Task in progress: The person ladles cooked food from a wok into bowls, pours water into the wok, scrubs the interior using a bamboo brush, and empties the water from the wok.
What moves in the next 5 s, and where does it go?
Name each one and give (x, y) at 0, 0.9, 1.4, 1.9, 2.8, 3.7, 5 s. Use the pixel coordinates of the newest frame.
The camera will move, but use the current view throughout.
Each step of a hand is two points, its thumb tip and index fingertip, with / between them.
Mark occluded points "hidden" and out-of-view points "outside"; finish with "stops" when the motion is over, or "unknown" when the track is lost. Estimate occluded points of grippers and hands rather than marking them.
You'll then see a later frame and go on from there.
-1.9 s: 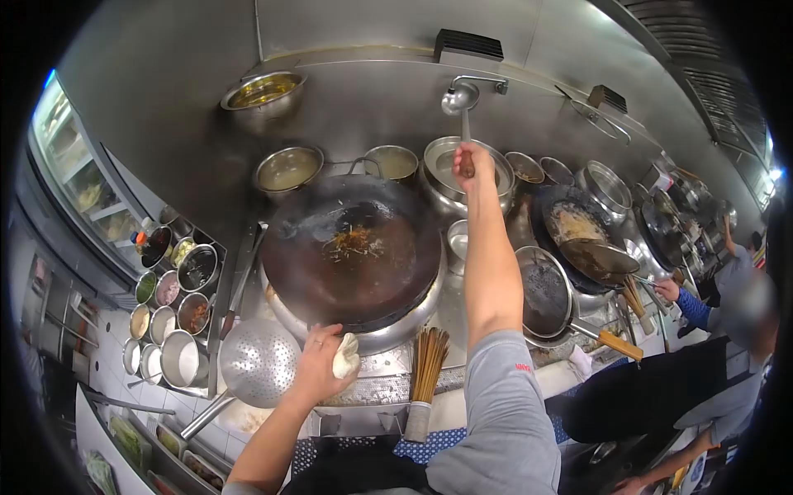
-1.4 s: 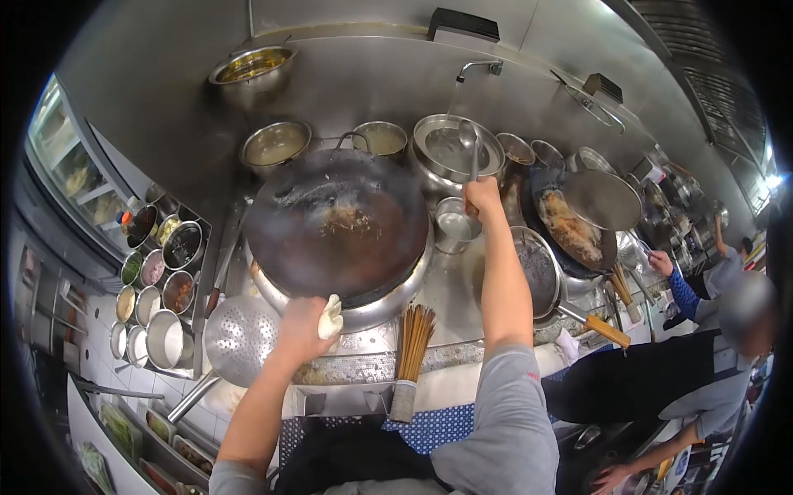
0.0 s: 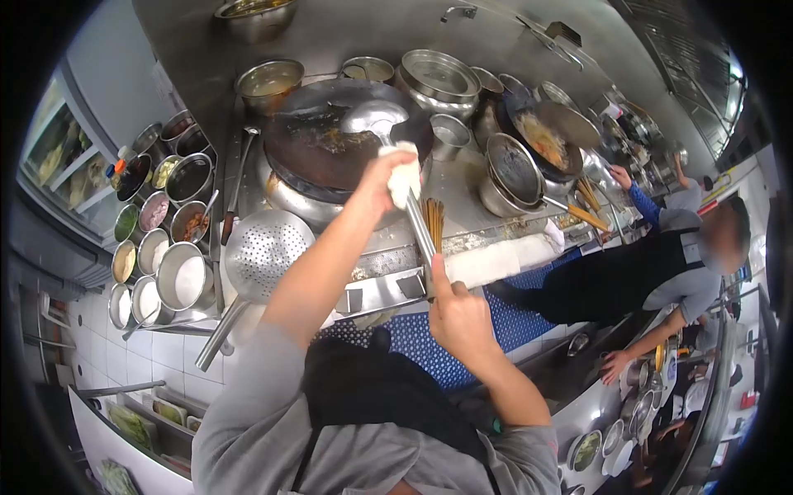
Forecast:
steel ladle with wooden grip: (405, 188) (464, 143) (483, 161) (465, 213) (452, 223) stops
bamboo wok brush: (432, 229) (432, 229) (432, 229) (432, 229) (438, 268) (327, 130) (351, 164)
white cloth: (403, 173) (435, 269) (410, 295) (331, 281) (315, 251) (363, 195) (266, 298)
left hand: (412, 155)/(415, 157) (444, 274)/(434, 256) (424, 306)/(427, 285) (343, 278)/(339, 266) (329, 253)/(329, 237) (360, 210)/(354, 188) (279, 302)/(267, 286)
right hand: (439, 301)/(440, 255) (442, 172)/(442, 191) (473, 171)/(474, 189) (465, 244)/(473, 248) (458, 290)/(459, 271) (337, 143)/(336, 133) (383, 177)/(375, 162)

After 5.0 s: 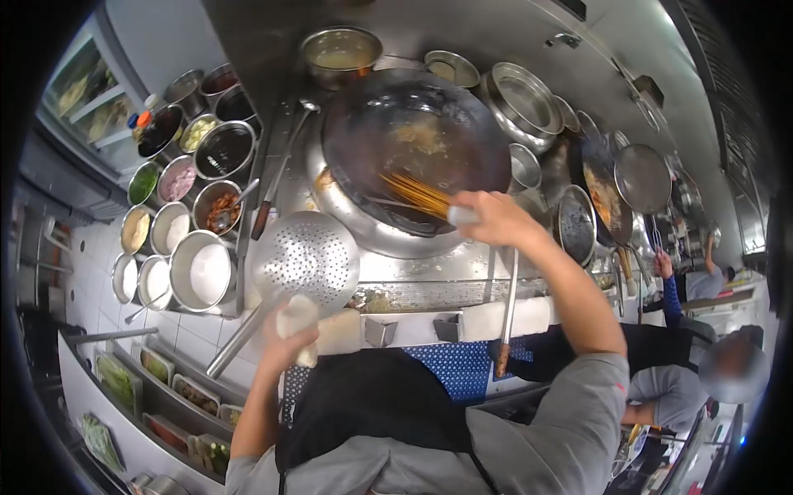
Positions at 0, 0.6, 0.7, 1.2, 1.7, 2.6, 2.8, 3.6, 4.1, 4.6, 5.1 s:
bamboo wok brush: (430, 200) (434, 153) (458, 128) (444, 205) (400, 162) (390, 183) (489, 190) (425, 122) (482, 146) (467, 148) (423, 163)
white cloth: (299, 324) (298, 339) (293, 338) (313, 338) (298, 360) (303, 355) (300, 352) (390, 283) (435, 237) (439, 237) (355, 313)
left hand: (314, 334)/(301, 308) (313, 350)/(300, 327) (310, 347)/(297, 329) (328, 349)/(314, 325) (313, 370)/(301, 351) (318, 367)/(304, 340) (316, 357)/(305, 341) (400, 297)/(391, 266) (433, 254)/(428, 226) (434, 255)/(430, 226) (373, 324)/(359, 300)
right hand: (464, 233)/(458, 207) (458, 184)/(456, 165) (464, 146)/(471, 133) (472, 226)/(469, 205) (420, 189)/(422, 171) (409, 211)/(414, 187) (508, 205)/(508, 190) (438, 137)/(440, 128) (495, 165)/(496, 150) (476, 172)/(479, 153) (443, 181)/(443, 166)

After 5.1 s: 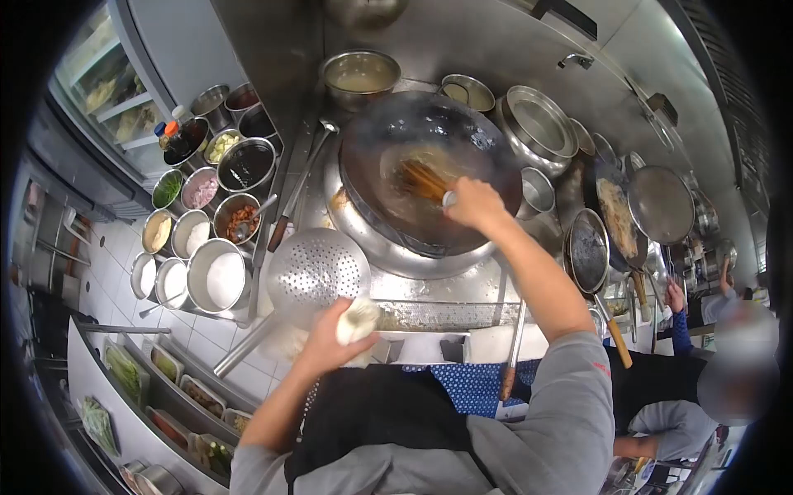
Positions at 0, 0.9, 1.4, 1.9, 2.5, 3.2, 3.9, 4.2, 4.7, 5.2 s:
large black wok: (430, 173) (430, 173) (430, 173) (435, 172) (431, 183) (463, 162) (454, 163) (425, 161) (432, 182) (445, 177)
steel ladle with wooden grip: (520, 319) (520, 319) (520, 319) (520, 319) (520, 319) (520, 319) (520, 319) (520, 319) (533, 302) (577, 164)
bamboo wok brush: (432, 186) (441, 143) (442, 147) (505, 178) (488, 223) (543, 341) (532, 341) (492, 306) stops
white cloth: (358, 325) (322, 345) (338, 313) (417, 251) (370, 250) (387, 183) (333, 244) (319, 266) (361, 243) (411, 247)
left hand: (375, 337)/(363, 313) (339, 347)/(329, 330) (353, 302)/(348, 293) (422, 236)/(423, 234) (378, 236)/(380, 233) (397, 175)/(390, 170) (342, 244)/(328, 221) (326, 262)/(315, 247) (367, 232)/(364, 227) (415, 237)/(404, 231)
right hand: (452, 203)/(452, 189) (451, 158)/(456, 147) (446, 166)/(453, 158) (516, 194)/(520, 184) (510, 264)/(516, 239) (546, 380)/(555, 364) (532, 374)/(544, 358) (485, 343)/(491, 336) (506, 367)/(514, 356) (570, 197)/(568, 196)

